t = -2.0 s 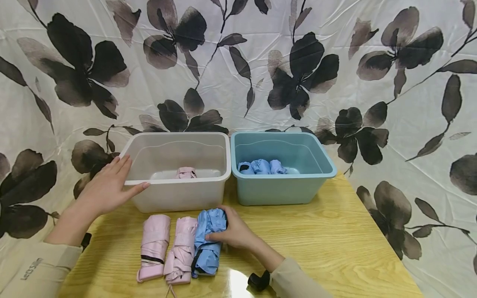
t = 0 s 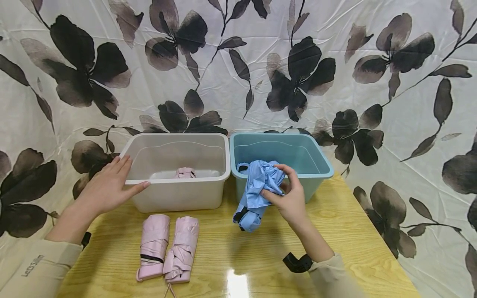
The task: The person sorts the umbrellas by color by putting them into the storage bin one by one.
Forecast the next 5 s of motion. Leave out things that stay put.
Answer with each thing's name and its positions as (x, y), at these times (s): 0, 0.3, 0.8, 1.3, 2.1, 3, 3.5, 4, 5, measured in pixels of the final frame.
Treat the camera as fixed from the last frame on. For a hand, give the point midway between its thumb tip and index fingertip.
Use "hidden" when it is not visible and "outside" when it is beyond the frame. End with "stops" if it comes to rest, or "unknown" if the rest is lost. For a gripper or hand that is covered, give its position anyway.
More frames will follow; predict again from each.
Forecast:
blue folded umbrella: (259, 193) (279, 172) (297, 143) (294, 149) (287, 161) (289, 167) stops
right hand: (261, 178) (282, 159) (300, 129) (291, 135) (280, 152) (280, 161) (278, 161) (279, 148) (308, 157)

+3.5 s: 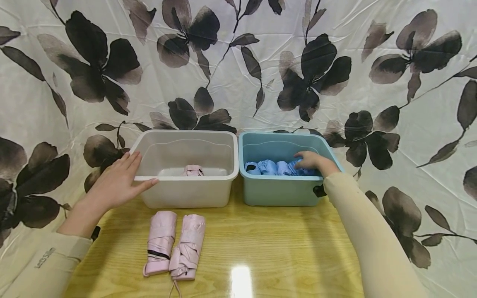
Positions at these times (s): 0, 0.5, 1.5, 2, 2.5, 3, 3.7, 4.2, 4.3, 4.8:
left hand: (144, 166) (144, 167) (144, 166) (143, 167) (133, 195) (153, 222) (163, 223) (163, 222) (163, 222) (159, 223)
right hand: (287, 161) (289, 149) (319, 158) (319, 158) unknown

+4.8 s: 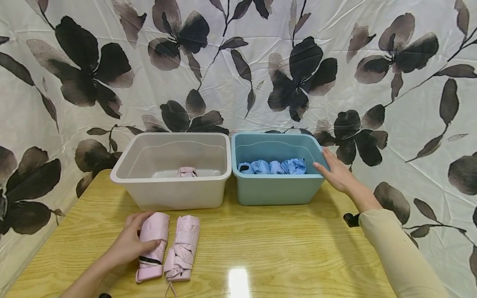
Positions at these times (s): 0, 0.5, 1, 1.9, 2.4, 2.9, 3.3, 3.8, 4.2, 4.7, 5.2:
pink folded umbrella with black stripe: (153, 246) (149, 243) (140, 218) (147, 146) (162, 153) (166, 159) (167, 163) (174, 169) (172, 171) (164, 173) (164, 173)
left hand: (153, 225) (148, 222) (134, 197) (137, 131) (156, 139) (162, 148) (164, 157) (167, 171) (169, 171) (167, 170) (172, 159)

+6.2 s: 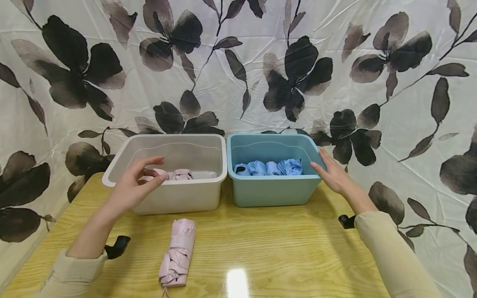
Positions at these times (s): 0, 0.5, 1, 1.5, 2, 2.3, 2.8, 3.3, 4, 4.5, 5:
pink folded umbrella with wrist loop: (179, 252) (179, 252) (179, 253) (180, 252) (180, 252) (180, 249) (184, 236) (183, 202) (184, 143) (196, 151) (202, 159)
left hand: (160, 167) (171, 206) (180, 228) (185, 228) (185, 229) (184, 226) (184, 213) (176, 182) (171, 127) (185, 135) (196, 145)

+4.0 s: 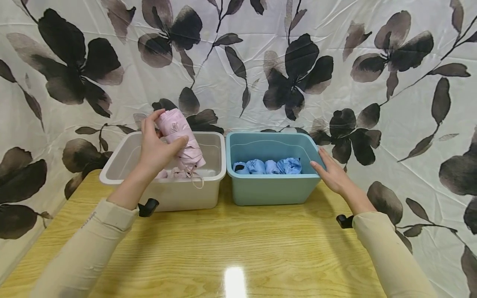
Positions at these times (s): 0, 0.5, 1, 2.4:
pink folded umbrella with wrist loop: (183, 141) (195, 149) (201, 157) hidden
left hand: (170, 124) (184, 133) (195, 143) unknown

